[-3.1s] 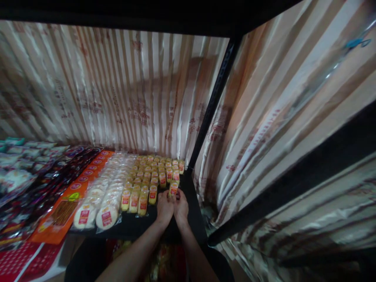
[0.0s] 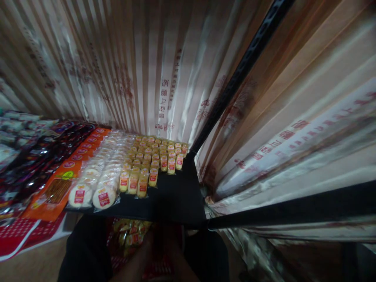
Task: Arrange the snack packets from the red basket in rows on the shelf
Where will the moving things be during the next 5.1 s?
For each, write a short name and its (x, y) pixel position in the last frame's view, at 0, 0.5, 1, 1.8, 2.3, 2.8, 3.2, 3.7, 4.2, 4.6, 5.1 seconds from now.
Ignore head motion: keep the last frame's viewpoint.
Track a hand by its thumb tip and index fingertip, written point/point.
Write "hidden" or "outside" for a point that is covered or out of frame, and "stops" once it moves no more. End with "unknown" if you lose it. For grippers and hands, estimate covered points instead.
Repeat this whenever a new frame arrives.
small yellow snack packet with red label: hidden hidden hidden (162, 223) (168, 192) (167, 174) (165, 169) stops

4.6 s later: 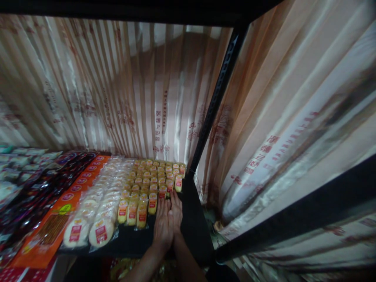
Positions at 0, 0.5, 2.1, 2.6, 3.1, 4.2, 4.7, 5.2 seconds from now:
small yellow snack packet with red label: hidden hidden hidden hidden hidden (168, 248) (180, 215) (182, 192)
left hand: (171, 214)/(168, 201) (178, 207)/(178, 194) unknown

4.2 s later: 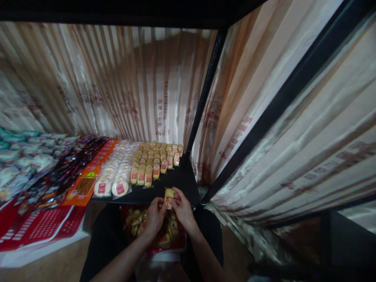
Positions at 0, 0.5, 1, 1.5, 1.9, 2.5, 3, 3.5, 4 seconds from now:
small yellow snack packet with red label: (169, 197) (178, 180) (180, 166) (178, 163) stops
left hand: (166, 202)/(166, 203) (171, 187)/(174, 182) (175, 175)/(176, 169) (174, 175)/(176, 167) (171, 164)/(174, 157) (172, 171)/(176, 162) (172, 176)/(177, 167) (173, 177)/(178, 168) (173, 189)/(178, 180)
right hand: (170, 199)/(171, 189) (179, 182)/(180, 177) (181, 166)/(183, 163) (179, 163)/(179, 161) (177, 164)/(179, 159) (177, 164)/(179, 159) (178, 164)/(179, 159) (178, 163)/(181, 159) (183, 168)/(186, 164)

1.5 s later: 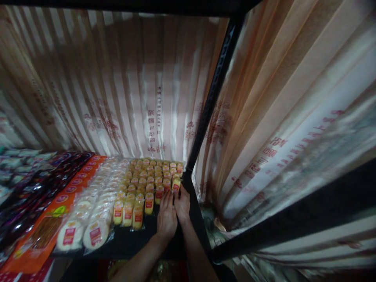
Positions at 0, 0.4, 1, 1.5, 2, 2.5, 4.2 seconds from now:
left hand: (171, 208)/(173, 195) (167, 193)/(170, 182) (168, 202)/(173, 189) (168, 209)/(175, 196) (169, 211)/(176, 198) (169, 235)/(177, 219) outside/(142, 273)
right hand: (177, 190)/(177, 184) (175, 190)/(177, 182) (175, 190)/(177, 181) (176, 190)/(177, 182) (176, 190)/(179, 182) (182, 200)/(186, 192) (146, 280)/(142, 279)

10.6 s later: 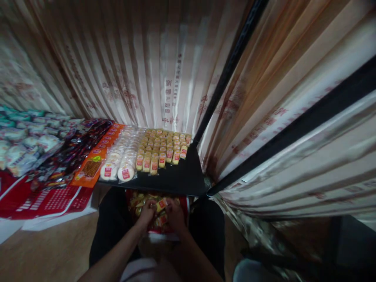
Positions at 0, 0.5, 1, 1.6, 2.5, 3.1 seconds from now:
small yellow snack packet with red label: (162, 204) (168, 203) (184, 182) (196, 164) (186, 156) (184, 156)
left hand: (155, 206)/(156, 204) (163, 206)/(161, 204) (176, 189)/(178, 186) (190, 172)/(189, 169) (182, 166)/(185, 159) (181, 166)/(183, 159)
right hand: (170, 207)/(165, 200) (175, 203)/(178, 194) (183, 186)/(189, 178) (194, 168)/(199, 162) (188, 158)/(191, 154) (186, 158)/(187, 154)

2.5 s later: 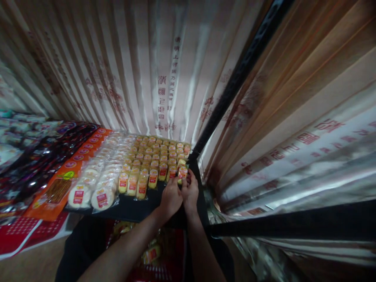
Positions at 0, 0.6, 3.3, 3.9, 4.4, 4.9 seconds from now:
small yellow snack packet with red label: hidden hidden hidden (171, 229) (193, 189) (196, 161)

